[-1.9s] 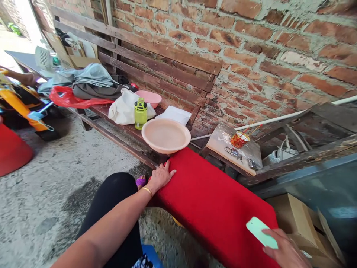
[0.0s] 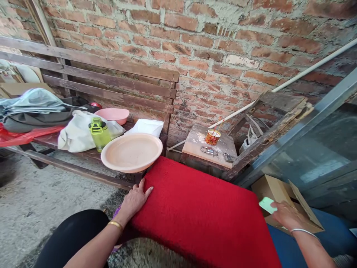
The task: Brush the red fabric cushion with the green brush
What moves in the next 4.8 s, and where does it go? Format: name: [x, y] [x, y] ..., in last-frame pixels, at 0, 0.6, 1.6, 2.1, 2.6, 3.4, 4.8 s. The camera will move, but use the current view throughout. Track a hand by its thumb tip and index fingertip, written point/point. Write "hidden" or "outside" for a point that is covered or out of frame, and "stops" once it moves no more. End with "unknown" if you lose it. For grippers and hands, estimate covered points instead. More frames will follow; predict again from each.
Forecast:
pale green brush: [268, 205] [250, 202] [274, 234] [215, 212] [277, 241] [276, 243] outside
right hand: [272, 212]/[265, 205] [257, 215]/[249, 205] [273, 241]/[269, 236] [221, 225]/[216, 214] [280, 251]/[276, 243] [270, 252]/[265, 241] outside

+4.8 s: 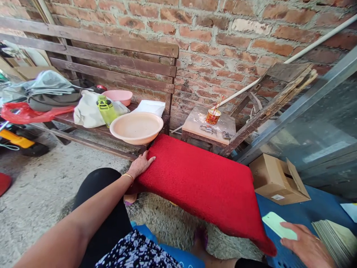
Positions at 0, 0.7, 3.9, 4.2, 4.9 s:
pale green brush: [279, 226] [280, 236] [195, 195] [194, 187] [221, 198]
right hand: [285, 233]/[278, 223] [285, 244]/[275, 230] [196, 204]/[196, 198] [195, 194]/[195, 189] [220, 202]/[222, 195]

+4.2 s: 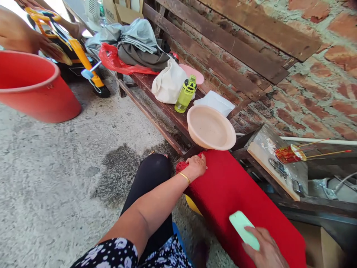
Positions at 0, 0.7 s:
pale green brush: [244, 230] [271, 264]
right hand: [247, 243]/[243, 231] outside/[271, 259]

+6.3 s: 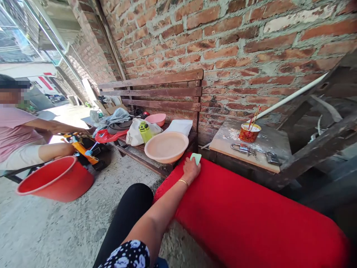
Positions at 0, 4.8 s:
pale green brush: [195, 159] [199, 194]
left hand: [201, 166]/[196, 161] [202, 209]/[197, 194]

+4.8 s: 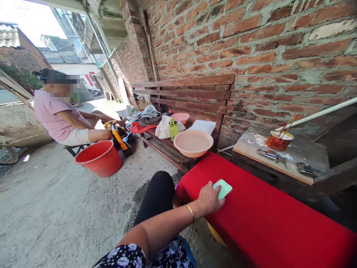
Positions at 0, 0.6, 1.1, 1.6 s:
pale green brush: [222, 189] [286, 239] [229, 178] [225, 163]
left hand: [224, 202]/[219, 189] [286, 251]/[273, 226] [235, 188]/[228, 180] [232, 169]/[225, 164]

